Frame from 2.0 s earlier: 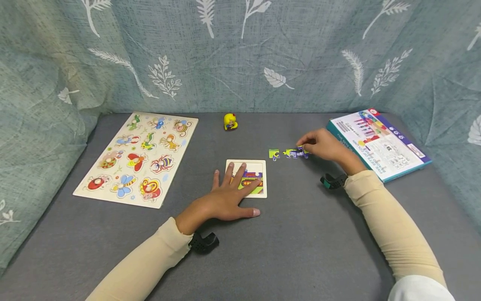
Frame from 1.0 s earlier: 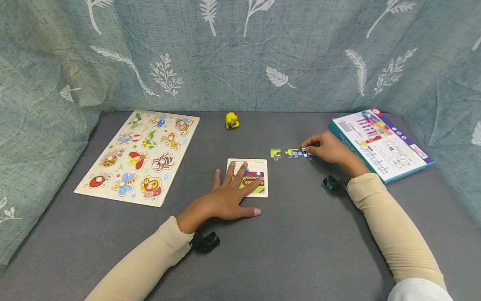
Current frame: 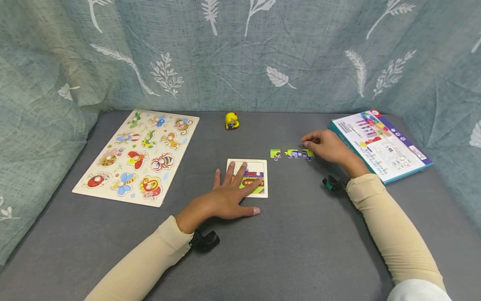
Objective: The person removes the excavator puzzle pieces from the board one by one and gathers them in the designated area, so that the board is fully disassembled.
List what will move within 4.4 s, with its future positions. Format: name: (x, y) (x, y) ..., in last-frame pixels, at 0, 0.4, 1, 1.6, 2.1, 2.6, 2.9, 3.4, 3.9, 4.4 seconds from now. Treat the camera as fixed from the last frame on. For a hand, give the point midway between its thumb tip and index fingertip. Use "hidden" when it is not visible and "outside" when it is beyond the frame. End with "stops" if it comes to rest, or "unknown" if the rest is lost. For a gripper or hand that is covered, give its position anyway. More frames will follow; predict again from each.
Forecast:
left hand: (251, 192) (248, 192) (239, 192) stops
right hand: (293, 143) (283, 137) (271, 142) (257, 146) (247, 144) (234, 148) (229, 151) (225, 153) stops

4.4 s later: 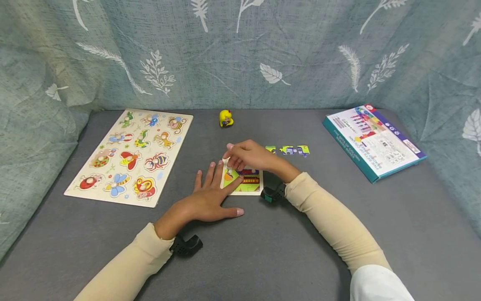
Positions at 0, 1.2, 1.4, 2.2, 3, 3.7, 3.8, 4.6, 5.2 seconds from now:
green and orange edge puzzle piece: (228, 175) (229, 174) (229, 174) (231, 172) (242, 164) (256, 161) (257, 161) (269, 160) (272, 162)
right hand: (218, 153) (216, 166) (217, 167) (219, 166) (229, 156) (243, 153) (245, 153) (255, 155) (258, 159)

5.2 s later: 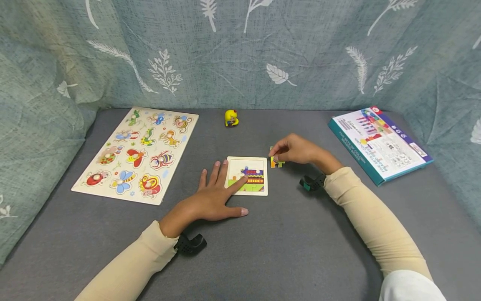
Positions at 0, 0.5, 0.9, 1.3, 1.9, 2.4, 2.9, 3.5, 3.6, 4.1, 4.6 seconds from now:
right hand: (262, 159) (262, 160) (263, 157) (264, 156) (264, 154) (263, 151) (256, 152) (244, 153) (243, 154) (238, 157) (236, 159)

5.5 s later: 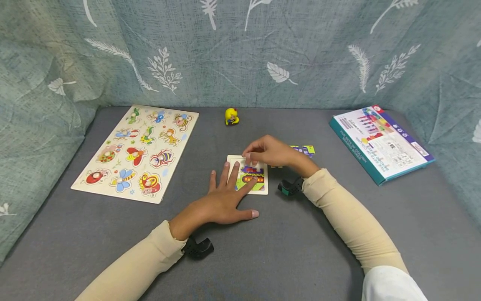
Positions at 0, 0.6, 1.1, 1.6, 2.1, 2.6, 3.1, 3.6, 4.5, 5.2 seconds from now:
purple and orange center puzzle piece: (247, 174) (247, 173) (247, 173) (246, 172) (248, 169) (257, 166) (270, 167) (278, 168) (293, 164) (294, 163)
right hand: (236, 156) (235, 160) (235, 165) (235, 165) (238, 162) (248, 159) (259, 158) (265, 159) (280, 156) (282, 156)

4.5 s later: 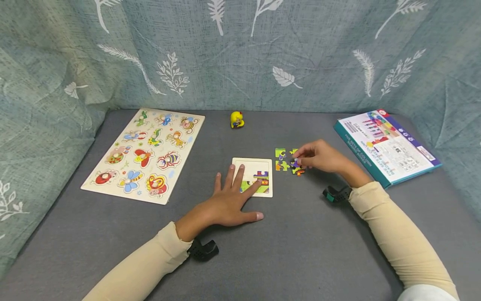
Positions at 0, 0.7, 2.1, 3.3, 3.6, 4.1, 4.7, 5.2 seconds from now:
left hand: (252, 195) (252, 195) (256, 194) (260, 200) stops
right hand: (284, 159) (287, 159) (276, 153) (250, 159) (249, 159) (249, 159) (250, 168) (251, 171)

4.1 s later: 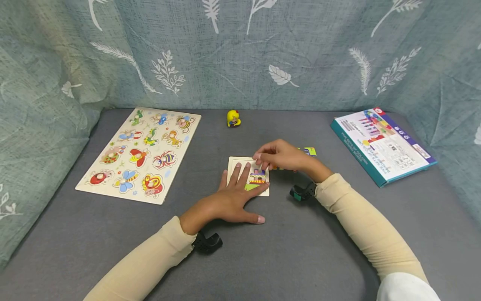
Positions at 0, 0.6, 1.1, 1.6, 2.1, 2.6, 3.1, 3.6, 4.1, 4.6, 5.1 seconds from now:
red and purple striped edge puzzle piece: (259, 173) (260, 173) (259, 173) (262, 172) (271, 171) (281, 166) (294, 165) (306, 163) stops
right hand: (246, 158) (246, 167) (248, 170) (249, 167) (257, 165) (267, 160) (281, 160) (291, 158) (293, 158) stops

